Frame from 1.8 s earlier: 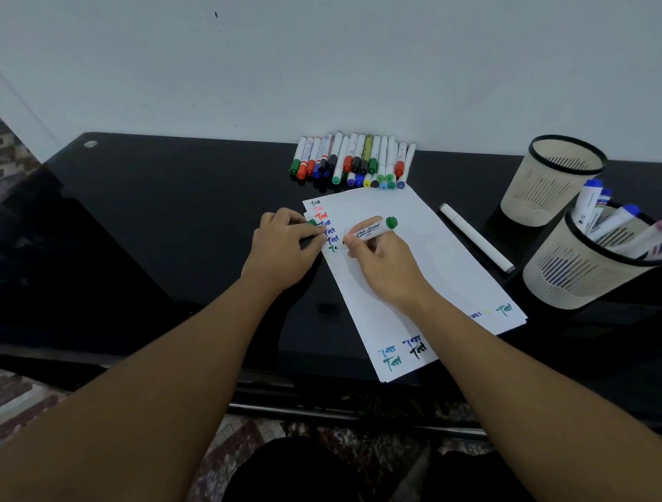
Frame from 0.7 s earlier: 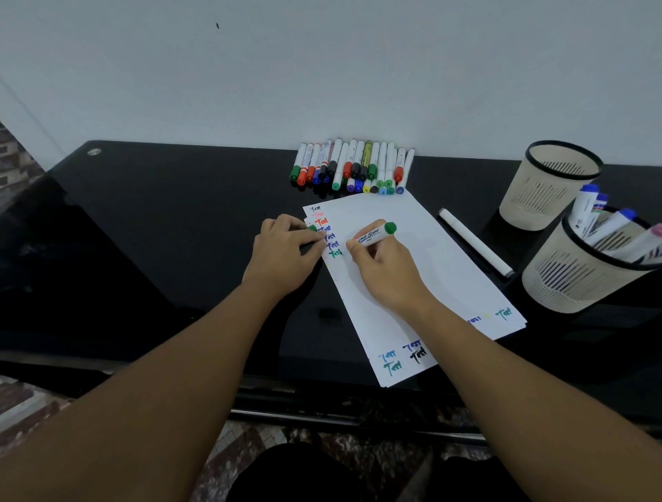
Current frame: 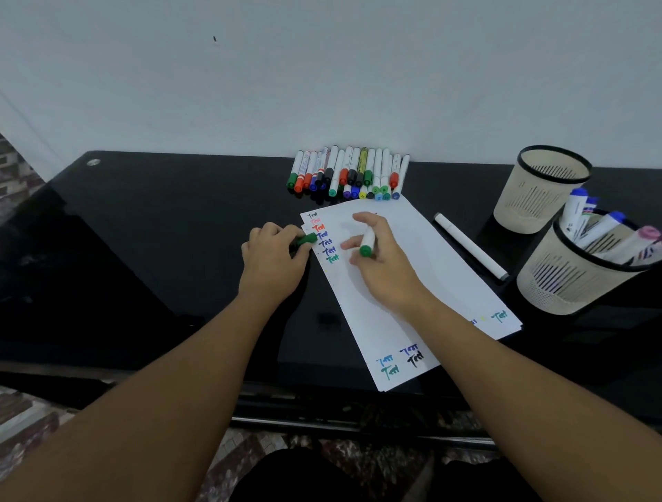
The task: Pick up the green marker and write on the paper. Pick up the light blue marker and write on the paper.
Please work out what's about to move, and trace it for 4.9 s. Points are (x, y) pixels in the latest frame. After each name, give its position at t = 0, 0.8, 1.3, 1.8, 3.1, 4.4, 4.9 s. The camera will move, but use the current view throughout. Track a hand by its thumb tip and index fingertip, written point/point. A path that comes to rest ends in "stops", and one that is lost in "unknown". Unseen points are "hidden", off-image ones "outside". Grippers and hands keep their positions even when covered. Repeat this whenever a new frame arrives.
white marker with green end: (368, 241) (357, 232) (354, 242) (358, 241) (435, 210) hidden (572, 226)
green marker cap: (306, 239) (315, 234) (323, 239) (343, 234) (436, 257) hidden hidden
left hand: (306, 241)/(302, 234) (313, 241)/(312, 229) (318, 247)/(318, 228) (326, 249)/(314, 210) (356, 287)/(334, 250) (360, 288)/(336, 250) (350, 261)/(329, 229)
right hand: (358, 252)/(350, 220) (366, 232)/(360, 223) (354, 240)/(347, 226) (355, 237)/(331, 209) (435, 221)/(442, 245) (588, 180)/(597, 175) (423, 228)/(418, 211)

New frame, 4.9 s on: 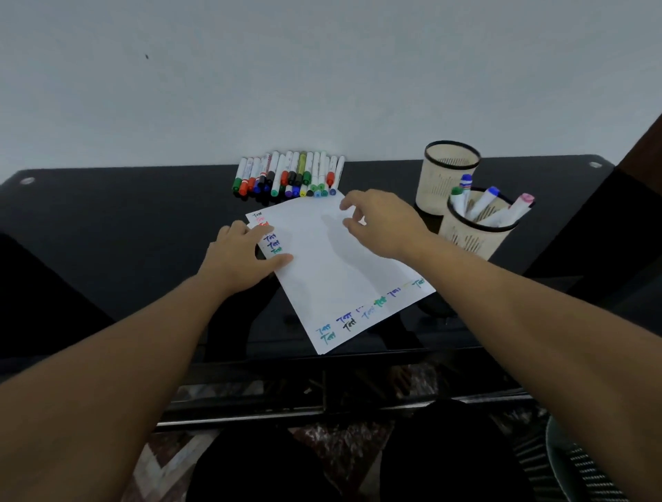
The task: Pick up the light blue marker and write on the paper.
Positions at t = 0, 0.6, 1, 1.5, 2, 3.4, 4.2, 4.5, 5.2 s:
white marker with light blue end: (337, 175) (337, 175) (337, 175) (340, 177) (324, 172) (315, 249) (317, 226) (317, 233) (310, 237)
left hand: (289, 251)/(270, 227) (282, 249)/(267, 228) (281, 248)/(266, 227) (282, 248)/(267, 227) (280, 246)/(267, 227) (261, 244)/(254, 223) (261, 242)/(267, 231) (262, 243)/(266, 237) (262, 243)/(266, 237)
right hand: (345, 216)/(342, 203) (353, 203)/(329, 190) (352, 196)/(331, 187) (353, 193)/(335, 185) (330, 178)/(324, 170) (313, 228)/(286, 219) (287, 233)/(288, 237) (287, 234)/(288, 244) (285, 239)/(287, 247)

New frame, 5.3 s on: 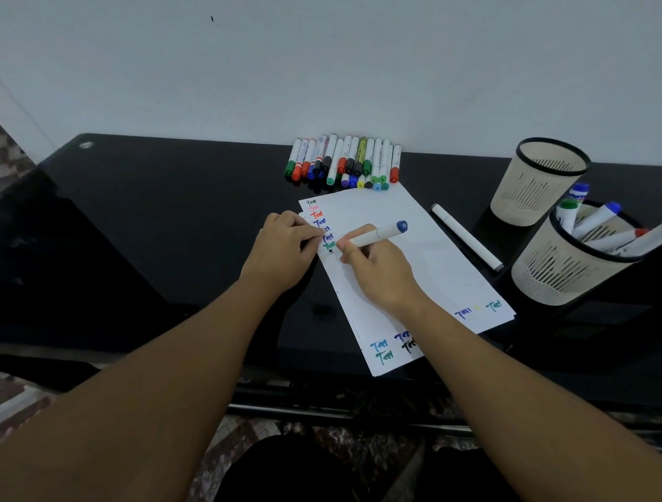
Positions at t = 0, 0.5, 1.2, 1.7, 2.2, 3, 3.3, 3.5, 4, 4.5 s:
white marker with light blue end: (372, 237) (375, 236) (380, 235) (375, 236) (375, 237) (365, 237) (383, 239) (363, 229) (359, 231) (352, 232)
white marker cap: hidden hidden hidden hidden hidden (307, 230) (306, 223) (308, 223) (326, 231) (330, 226)
left hand: (316, 236)/(320, 229) (316, 235)/(320, 228) (316, 235)/(320, 228) (316, 236)/(320, 229) (316, 236)/(321, 229) (310, 232)/(309, 224) (303, 227)/(309, 217) (303, 228)/(307, 216) (316, 235)/(324, 223) (326, 240)/(320, 198)
right hand: (343, 237)/(343, 245) (344, 236)/(345, 245) (348, 236)/(352, 247) (348, 235)/(351, 243) (349, 235)/(353, 243) (368, 255)/(362, 206) (377, 218)/(383, 188) (365, 233)/(360, 221) (357, 231)/(347, 222) (349, 231)/(338, 212)

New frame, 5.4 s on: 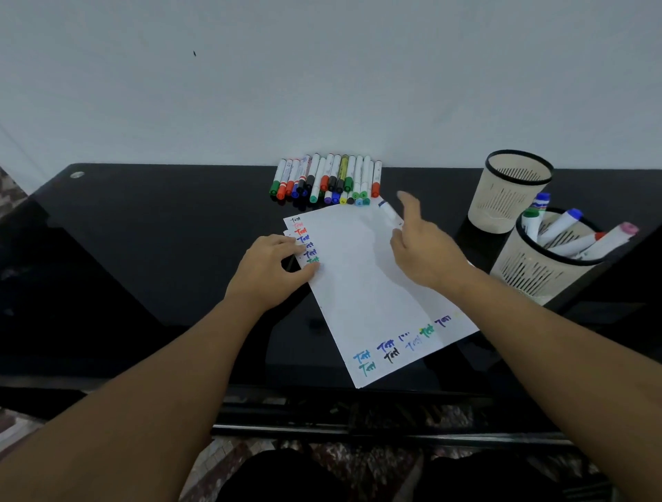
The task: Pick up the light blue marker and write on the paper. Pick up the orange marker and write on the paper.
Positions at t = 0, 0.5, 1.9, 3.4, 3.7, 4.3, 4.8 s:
white marker with light blue end: (393, 215) (426, 235) hidden (446, 247) stops
white marker cap: (382, 203) (412, 224) hidden (414, 224) stops
white marker with orange end: (376, 179) (376, 179) (385, 179) (341, 250) (345, 252) (345, 257) (357, 243)
orange marker cap: (375, 190) (375, 190) (385, 195) (327, 248) (326, 251) (297, 248) (295, 247)
left hand: (316, 263)/(303, 245) (312, 263)/(302, 246) (321, 260)/(307, 237) (315, 258)/(312, 228) (313, 257)/(315, 240) (300, 256)/(297, 224) (298, 262)/(304, 250)
right hand: (399, 228)/(399, 198) (426, 236)/(431, 229) (391, 199)/(380, 189) (329, 248)/(341, 248) (326, 250)/(332, 245) (361, 265)/(332, 241) (335, 241)/(335, 245)

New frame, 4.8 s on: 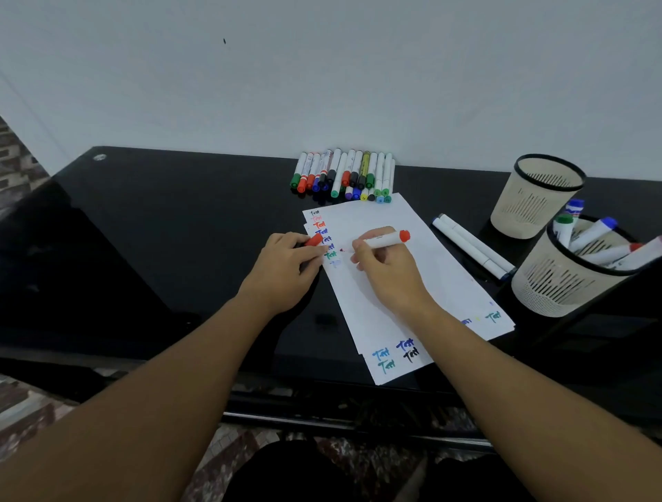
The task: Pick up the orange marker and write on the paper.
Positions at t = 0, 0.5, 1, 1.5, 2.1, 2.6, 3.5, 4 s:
white marker with orange end: (380, 241) (366, 249) (365, 249) (368, 248) (371, 246) (370, 247) (370, 235) (356, 246)
left hand: (317, 257)/(323, 245) (320, 258)/(325, 246) (319, 258)/(323, 247) (319, 258)/(324, 247) (320, 259)/(323, 247) (319, 259)/(322, 240) (304, 241)/(305, 229) (312, 245)/(314, 230)
right hand: (358, 238)/(356, 242) (344, 251)/(342, 252) (345, 250)/(342, 253) (350, 249)/(346, 252) (353, 247)/(350, 250) (353, 248)/(350, 251) (366, 244)/(370, 222) (361, 247)/(352, 236)

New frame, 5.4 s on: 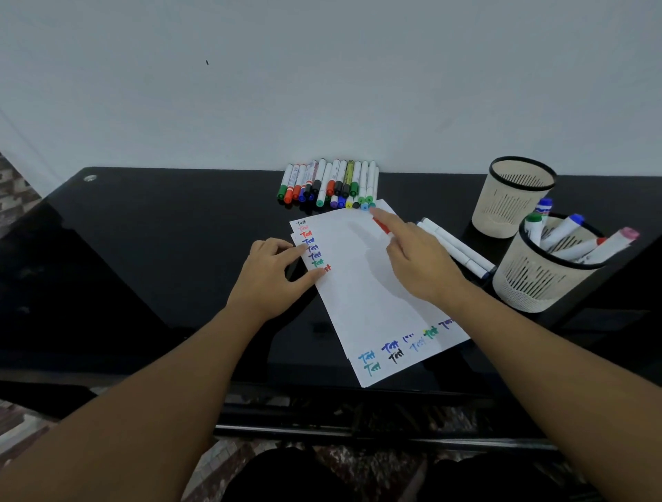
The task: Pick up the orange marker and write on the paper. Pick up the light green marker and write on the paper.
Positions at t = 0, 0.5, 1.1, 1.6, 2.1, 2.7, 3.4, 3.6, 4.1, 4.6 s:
white marker with orange end: (392, 235) (411, 226) (498, 176) (561, 198) (556, 220) (551, 246) stops
orange marker cap: (382, 224) (403, 212) (485, 213) (557, 244) hidden hidden hidden hidden hidden hidden
right hand: (391, 237)/(376, 203) (418, 230)/(395, 230) (500, 179)/(502, 204) (573, 198)/(593, 201) (514, 190)/(519, 192) (385, 224)/(376, 212) (379, 206)/(373, 196) (376, 206)/(378, 199) (404, 207)/(379, 200) (380, 192)/(368, 178)

